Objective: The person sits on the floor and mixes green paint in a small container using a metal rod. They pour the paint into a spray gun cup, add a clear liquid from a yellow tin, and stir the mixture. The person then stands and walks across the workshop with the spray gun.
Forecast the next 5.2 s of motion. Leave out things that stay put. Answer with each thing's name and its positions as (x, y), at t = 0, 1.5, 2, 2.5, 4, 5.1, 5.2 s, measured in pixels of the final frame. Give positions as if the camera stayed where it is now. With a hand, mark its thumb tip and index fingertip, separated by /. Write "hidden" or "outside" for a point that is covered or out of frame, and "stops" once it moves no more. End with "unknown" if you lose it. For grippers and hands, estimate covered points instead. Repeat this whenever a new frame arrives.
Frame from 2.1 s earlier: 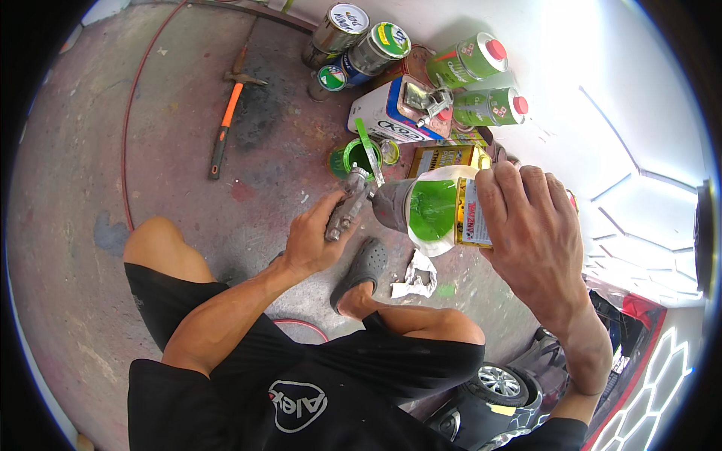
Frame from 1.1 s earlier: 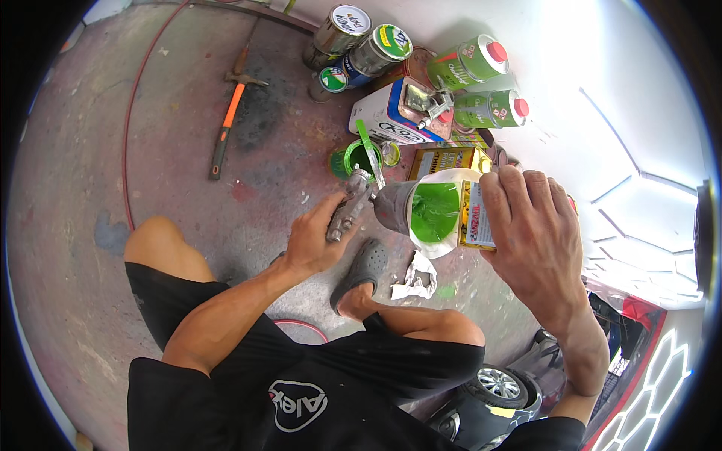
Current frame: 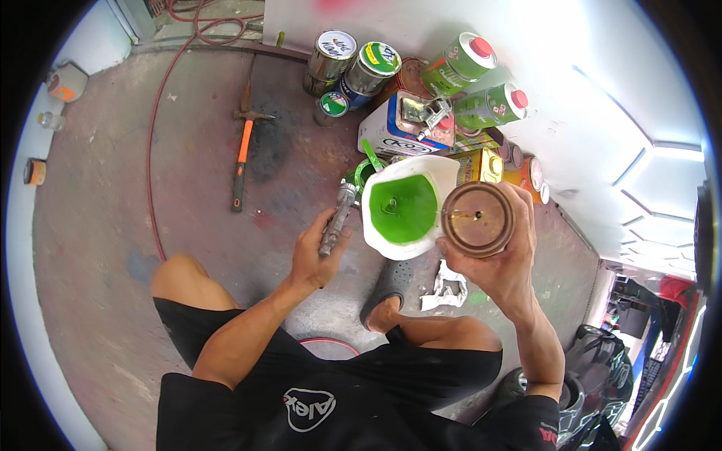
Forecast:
metal spray gun with cup: (343, 210) (258, 257) (323, 216) (374, 199) (360, 201) (351, 206) (350, 208)
small round yellow tin with brown top: (478, 219) hidden (331, 139) stops
white paper paint strainer cone: (404, 207) (292, 181) (404, 174) (446, 177) (438, 178) (530, 216) (526, 216)
left hand: (348, 232)/(338, 212) (263, 234)/(266, 233) (338, 218)/(329, 202) (356, 217)/(344, 202) (347, 216)/(337, 201) (351, 230)/(350, 220) (348, 229)/(346, 221)
right hand: (447, 242)/(486, 185) (341, 134)/(342, 127) (439, 150)/(424, 155) (477, 160)/(459, 158) (461, 166)/(442, 167) (500, 226)/(485, 217) (493, 226)/(479, 218)

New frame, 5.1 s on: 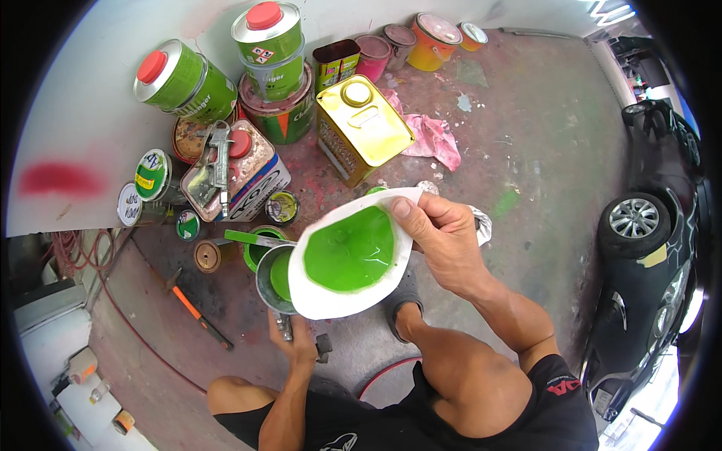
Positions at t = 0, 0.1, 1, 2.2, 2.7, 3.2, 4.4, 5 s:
metal spray gun with cup: (278, 289) (277, 292) (254, 320) (266, 319) (288, 305) (295, 308) stops
white paper paint strainer cone: (350, 251) (355, 244) (403, 49) (231, 132) stops
flat metal stirring stick with green tip: (259, 239) (259, 239) (259, 239) (269, 239) (205, 403) (210, 405) (220, 408) (217, 397)
left hand: (296, 309)/(289, 298) (291, 311)/(286, 304) (265, 331)/(275, 324) (269, 344)/(257, 333) (280, 333)/(263, 321) (290, 336)/(268, 323) stops
right hand: (397, 206)/(376, 203) (396, 206)/(376, 204) (422, 50)/(418, 57) (341, 240)/(339, 234) (301, 367)/(279, 370) (256, 380)/(235, 377) (269, 372)/(251, 372) (259, 366)/(242, 364)

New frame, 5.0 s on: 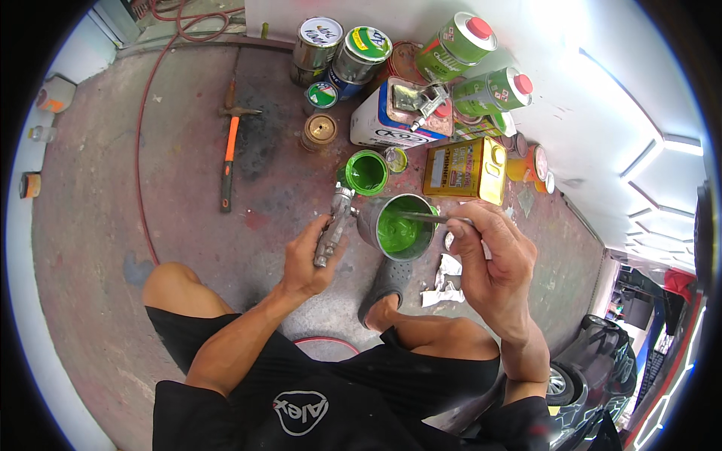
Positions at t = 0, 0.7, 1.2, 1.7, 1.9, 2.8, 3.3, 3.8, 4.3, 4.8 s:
flat metal stirring stick with green tip: (431, 219) (436, 222) (431, 221) (428, 240) (438, 219) (432, 234) (441, 235) (439, 220) (429, 242) (439, 235)
right hand: (450, 228)/(454, 216) (463, 235)/(465, 223) (453, 232)/(455, 219) (449, 246)/(450, 234) (459, 232)/(463, 218) (453, 241)/(454, 224) (467, 242)/(467, 229) (458, 231)/(463, 217) (449, 247)/(448, 235) (462, 249)/(466, 235)

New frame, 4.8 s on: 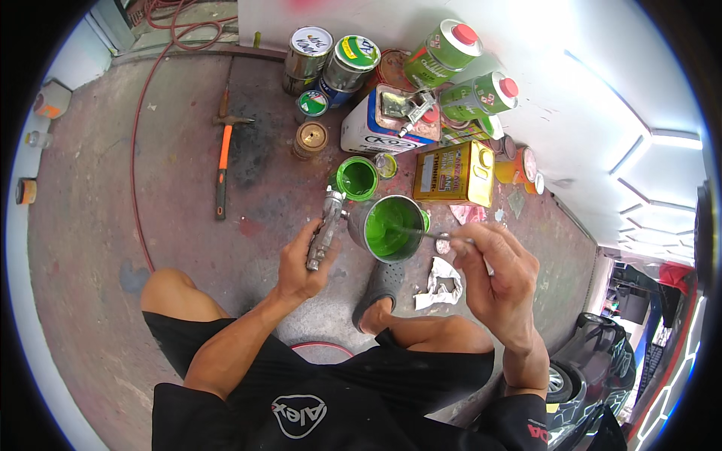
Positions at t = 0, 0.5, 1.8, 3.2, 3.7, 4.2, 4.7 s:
flat metal stirring stick with green tip: (428, 235) (424, 219) (430, 242) (420, 236) (428, 218) (415, 232) (434, 227)
right hand: (451, 248)/(454, 234) (444, 233)/(448, 218) (461, 245)/(457, 234) (447, 245)/(446, 230) (452, 229)/(452, 216) (440, 240)/(440, 225) (461, 236)/(459, 225)

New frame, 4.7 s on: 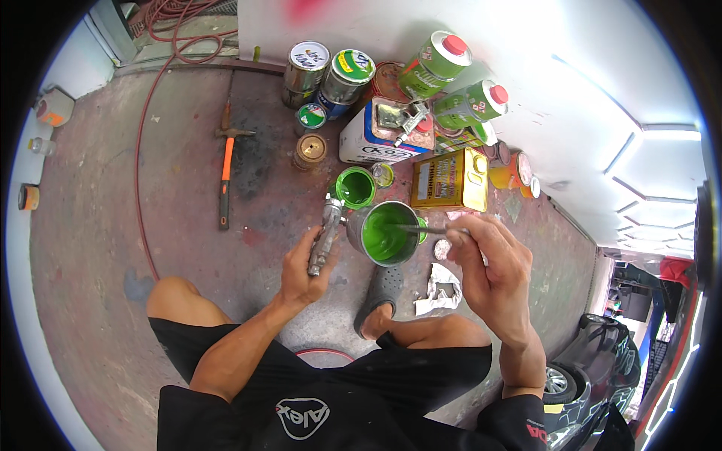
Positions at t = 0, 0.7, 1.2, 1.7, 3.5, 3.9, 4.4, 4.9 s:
flat metal stirring stick with green tip: (426, 230) (428, 229) (413, 232) (424, 234) (423, 227) (410, 223) (413, 241) (419, 218)
right hand: (453, 237)/(450, 227) (453, 237)/(451, 225) (432, 241)/(430, 226) (452, 237)/(448, 227) (447, 240)/(444, 227) (438, 232)/(435, 221) (438, 249)/(436, 236) (442, 225)/(442, 213)

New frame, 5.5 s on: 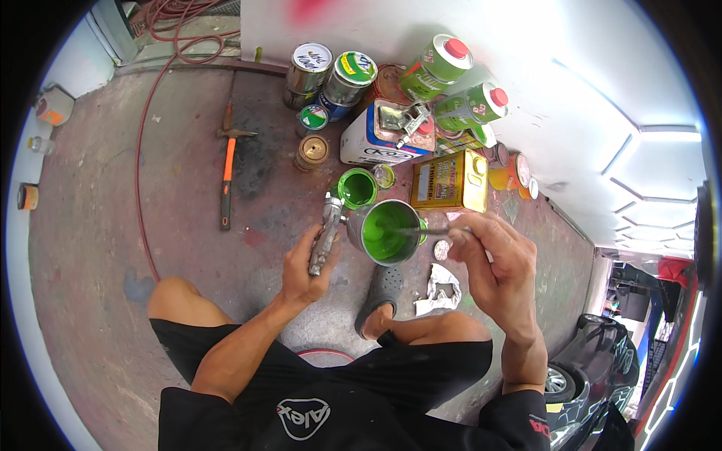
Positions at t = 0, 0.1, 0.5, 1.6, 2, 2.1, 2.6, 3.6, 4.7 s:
metal spray gun with cup: (363, 232) (364, 233) (352, 218) (352, 217) (344, 215) (337, 210) (275, 196) (269, 210) (337, 239)
flat metal stirring stick with green tip: (426, 231) (424, 219) (464, 245) (497, 228) (434, 208) (426, 206) (381, 185) (357, 180) (357, 180)
left hand: (336, 248)/(326, 228) (336, 248)/(326, 227) (329, 237)/(320, 218) (328, 237)/(316, 219) (322, 237)/(311, 220) (318, 235)/(310, 221) (272, 226)/(275, 227) (269, 233)/(275, 237) (317, 254)/(307, 239)
right hand: (454, 239)/(452, 227) (447, 225)/(444, 212) (533, 270)/(527, 253) (590, 259)/(574, 238) (493, 212)/(483, 210) (480, 210)/(472, 210) (426, 198)/(419, 198) (388, 215)/(379, 225) (430, 250)/(444, 248)

